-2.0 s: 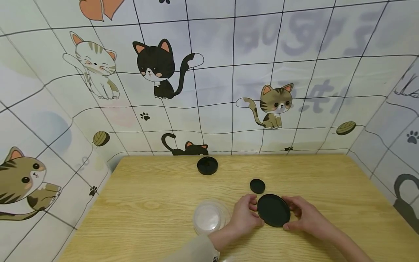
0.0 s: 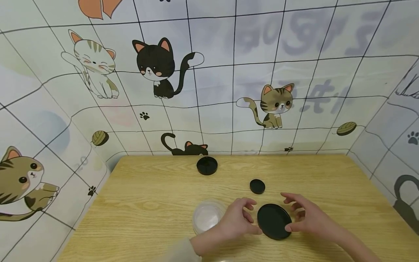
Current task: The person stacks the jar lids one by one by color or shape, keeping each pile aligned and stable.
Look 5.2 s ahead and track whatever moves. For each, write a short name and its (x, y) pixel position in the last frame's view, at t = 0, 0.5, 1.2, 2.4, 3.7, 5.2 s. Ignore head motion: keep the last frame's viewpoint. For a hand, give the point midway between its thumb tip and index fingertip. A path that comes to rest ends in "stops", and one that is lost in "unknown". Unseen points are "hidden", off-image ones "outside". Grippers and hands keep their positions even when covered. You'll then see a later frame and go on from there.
medium black jar lid: (207, 165) (207, 165) (207, 165) (206, 166) (211, 171) (265, 208)
left hand: (262, 217) (216, 179) (194, 168) (200, 167) (206, 173) (259, 211)
right hand: (286, 209) (257, 175) (223, 170) (217, 167) (222, 172) (277, 211)

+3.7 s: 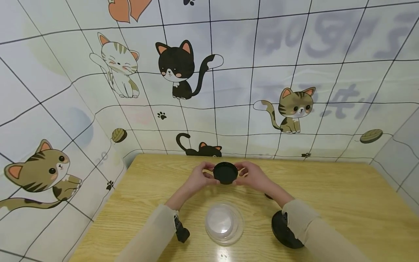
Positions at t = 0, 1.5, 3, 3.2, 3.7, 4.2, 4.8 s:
medium black jar lid: (225, 172) (282, 215) (290, 226) stops
left hand: (220, 175) (275, 216) (285, 227) (284, 227) (284, 228) (282, 215) (270, 181)
right hand: (236, 174) (294, 218) (303, 230) (301, 230) (300, 231) (299, 218) (287, 187)

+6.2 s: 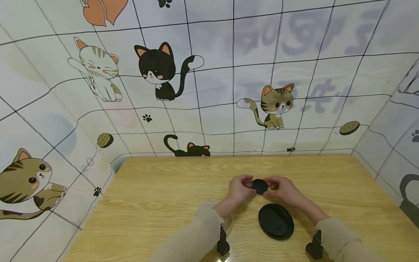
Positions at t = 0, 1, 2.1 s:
small black jar lid: (260, 186) (271, 204) (270, 218)
left hand: (258, 185) (269, 205) (268, 219)
right hand: (265, 188) (277, 204) (278, 220)

